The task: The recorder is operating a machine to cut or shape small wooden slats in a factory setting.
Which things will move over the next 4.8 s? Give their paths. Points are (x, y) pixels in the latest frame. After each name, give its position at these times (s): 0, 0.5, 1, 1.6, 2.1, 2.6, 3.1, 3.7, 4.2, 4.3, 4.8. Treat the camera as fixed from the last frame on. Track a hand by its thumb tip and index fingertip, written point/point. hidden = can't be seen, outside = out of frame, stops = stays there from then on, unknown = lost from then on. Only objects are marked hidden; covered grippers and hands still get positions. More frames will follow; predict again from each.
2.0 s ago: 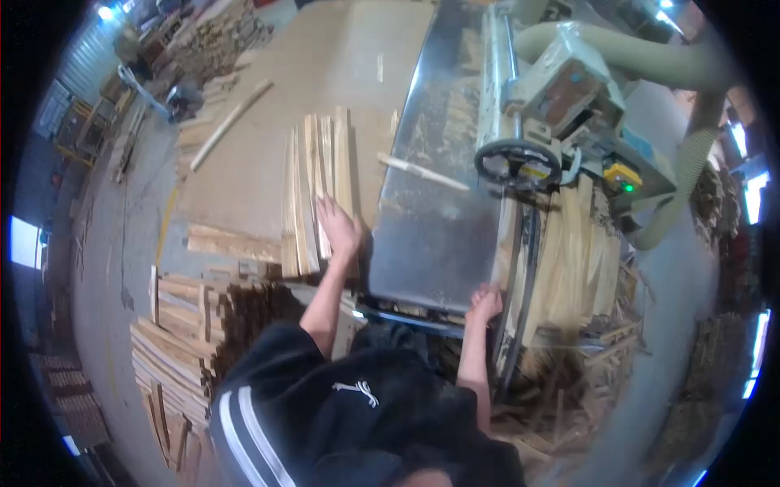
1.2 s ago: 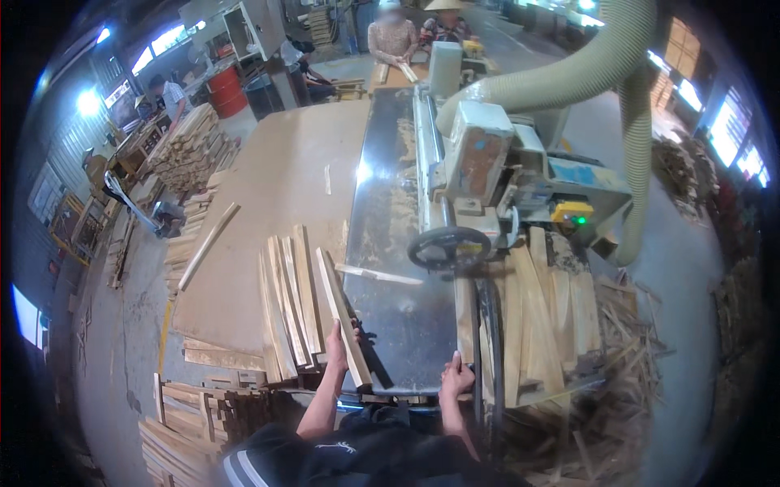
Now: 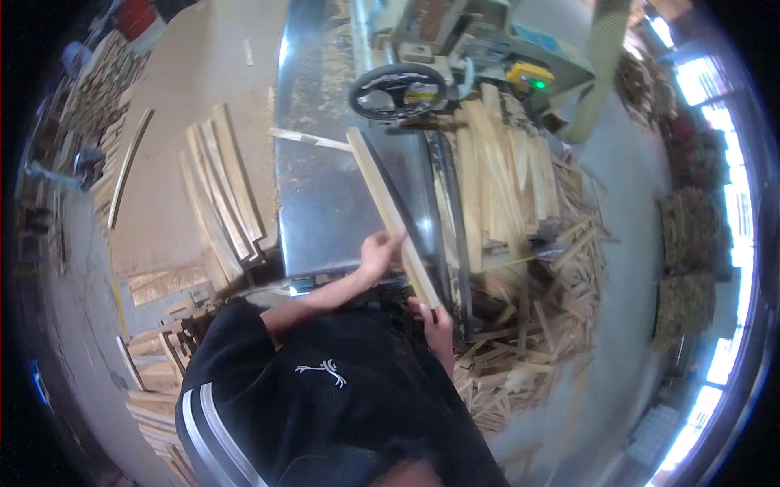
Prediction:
wooden slat: (392, 219) (420, 197) (422, 173) (415, 142) hidden hidden hidden hidden hidden hidden hidden
wooden slat: hidden hidden hidden (215, 185) (220, 199) (223, 200) (224, 205) (322, 203) (414, 212) (424, 207) (421, 183)
left hand: (398, 230)/(402, 238) (437, 209)/(431, 217) (281, 170)/(272, 168) (244, 204)/(218, 198) (232, 207)/(216, 208) (238, 208)/(225, 204) (237, 214)/(220, 202) (333, 210)/(333, 207) (423, 233)/(417, 220) (435, 225)/(431, 213) (289, 167)/(281, 158)
right hand: (419, 307)/(423, 295) (428, 270)/(412, 279) (429, 199)/(418, 212) (417, 156)/(408, 162) (368, 233)/(363, 240) (362, 258)/(359, 262) (370, 258)/(368, 263) (386, 292)/(411, 259) (424, 293)/(417, 299) (429, 286)/(417, 293) (426, 217)/(413, 230)

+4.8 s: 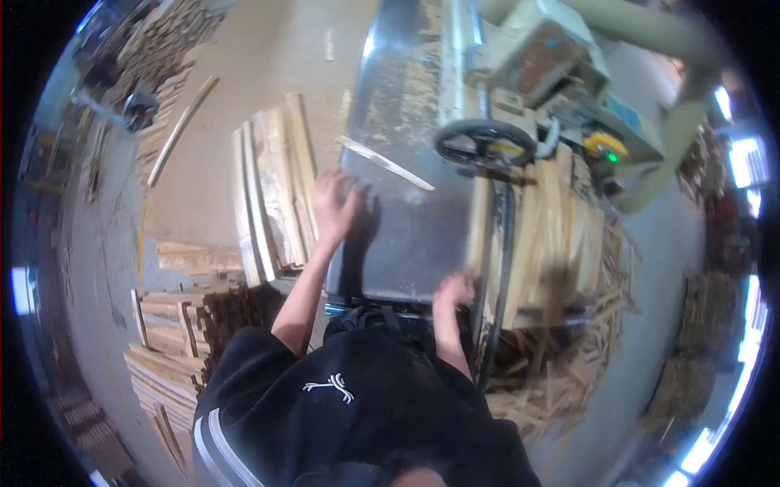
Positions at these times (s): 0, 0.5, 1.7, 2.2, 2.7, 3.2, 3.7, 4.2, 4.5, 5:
wooden slat: (288, 183) (288, 183) (288, 183) (288, 183) (289, 179) (309, 209) (434, 250) (455, 249) (458, 254) (468, 259)
left hand: (354, 186)/(347, 175) (297, 198)/(281, 193) (303, 224)/(277, 203) (310, 225)/(283, 210) (307, 229)/(293, 221) (317, 224)/(326, 228) (422, 257)/(444, 259) (439, 259)/(453, 268) (452, 278)/(454, 271) (459, 298)/(463, 292)
right hand: (474, 264)/(458, 273) (475, 261)/(459, 272) (500, 173)/(530, 178) (457, 135)/(464, 119) (454, 142)/(418, 135) (424, 268)/(414, 273) (422, 330)/(445, 285) (436, 325)/(454, 295) (439, 336)/(442, 322) (457, 344)/(443, 335)

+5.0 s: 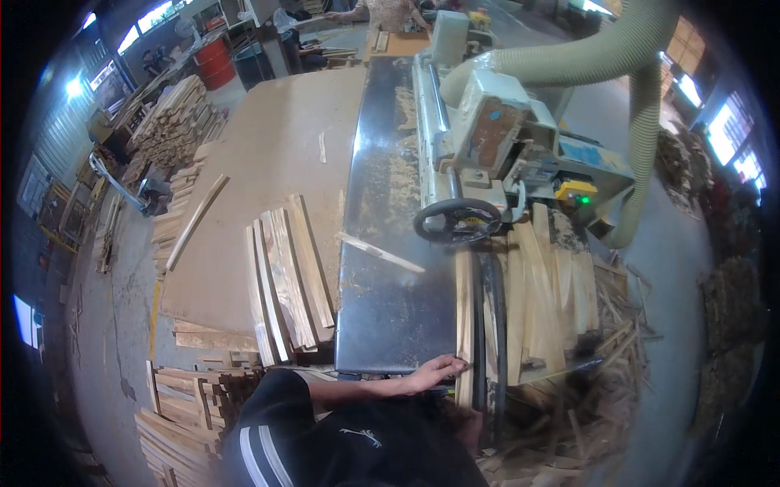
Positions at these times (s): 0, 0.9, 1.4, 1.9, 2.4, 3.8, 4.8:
wooden slat: (464, 329) (467, 305) (468, 283) (468, 264) hidden hidden hidden
wooden slat: (312, 261) (312, 261) (312, 261) (310, 250) (387, 306) (469, 303) hidden
wooden slat: (294, 275) (294, 275) (294, 275) (294, 275) (294, 275) (294, 275) (298, 256)
left hand: (460, 365)/(465, 360) (481, 346)/(462, 308) (456, 292)/(450, 276) (326, 284)/(306, 280) (367, 298)/(397, 293) (461, 313)/(450, 291) (327, 304)/(300, 292)
right hand: (467, 410)/(453, 404) (460, 360)/(450, 369) (454, 313)/(451, 318) (444, 325)/(441, 328) (414, 375)/(428, 349) (463, 351)/(453, 361) (404, 337)/(408, 344)

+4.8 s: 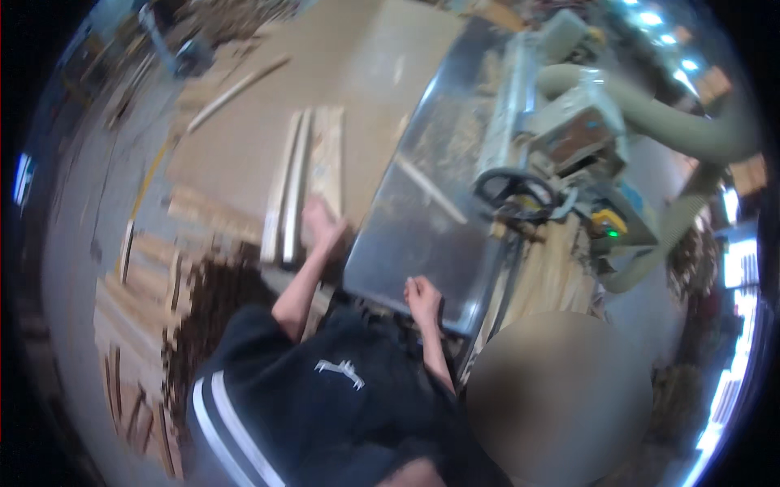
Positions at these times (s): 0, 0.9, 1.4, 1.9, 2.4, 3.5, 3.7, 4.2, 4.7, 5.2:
wooden slat: (334, 164) (401, 248) (461, 291) (482, 273) (487, 249) hidden hidden hidden hidden hidden
wooden slat: (318, 164) (363, 200) (370, 215) (370, 215) (361, 216) (470, 294) (474, 295) (485, 263) (495, 242) hidden
wooden slat: (296, 185) (296, 185) (296, 185) (296, 185) (296, 185) (296, 185) (296, 185) (296, 185) (300, 177) (411, 262)
left hand: (344, 221)/(322, 200) (393, 233)/(408, 243) (454, 311)/(456, 306) (484, 278)/(487, 271) (370, 222)/(343, 209) (467, 310)/(459, 299) (481, 303)/(477, 297) (406, 223)/(400, 211) (300, 198)/(290, 185) (390, 259)/(398, 252)
right hand: (410, 281)/(410, 289) (426, 319)/(433, 299) (438, 371)/(433, 362) (460, 314)/(449, 325) (475, 264)/(463, 273) (440, 371)/(430, 373) (442, 361)/(428, 363) (472, 290)/(458, 293) (487, 250)/(480, 247) (416, 334)/(433, 306)

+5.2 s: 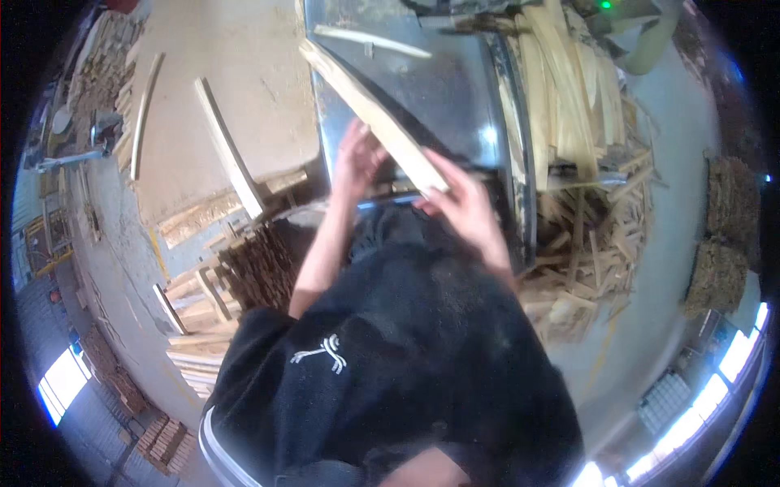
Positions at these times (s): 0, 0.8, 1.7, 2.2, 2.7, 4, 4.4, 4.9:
wooden slat: (373, 117) (471, 137) (477, 99) (476, 70) (450, 34) hidden hidden hidden
wooden slat: (228, 149) (228, 149) (228, 149) (224, 145) (290, 108) (469, 89) (468, 68) (467, 39)
left hand: (357, 128)/(365, 115) (459, 135)/(459, 138) (477, 91)/(484, 92) (255, 129)/(235, 133) (291, 126)/(292, 109) (481, 131)/(468, 81) (446, 102)/(439, 72) (316, 203)/(302, 195)
right hand: (428, 192)/(431, 149) (498, 233)/(483, 232) (474, 169)/(466, 182) (473, 95)/(463, 110) (403, 120)/(399, 102) (479, 145)/(468, 156) (476, 92)/(463, 106) (467, 40)/(462, 42)

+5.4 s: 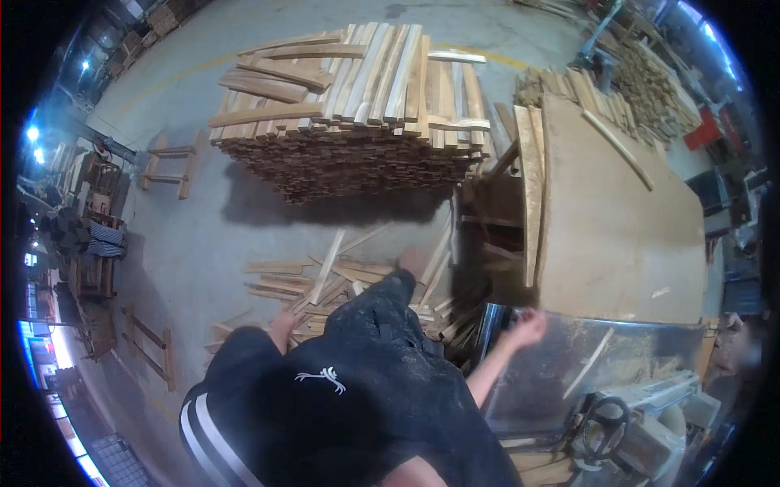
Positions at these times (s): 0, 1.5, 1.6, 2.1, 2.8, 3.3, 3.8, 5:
bundle of wooden slats: (390, 75) (390, 75) (390, 75) (393, 75) (398, 74) (404, 74) (409, 78) (502, 146)
left hand: (303, 303)/(306, 309) (362, 128)/(360, 144) (370, 128)/(365, 145) (369, 122)/(366, 139) (401, 129)/(393, 146) (366, 82)/(372, 93) (372, 82)/(385, 87) (494, 123)/(500, 147)
right hand: (539, 313)/(538, 309) (426, 109)/(432, 118) (442, 99)/(442, 106) (446, 85)/(443, 96) (445, 76)/(442, 87) (448, 63)/(442, 84) (442, 68)/(427, 82) (536, 202)/(522, 187)

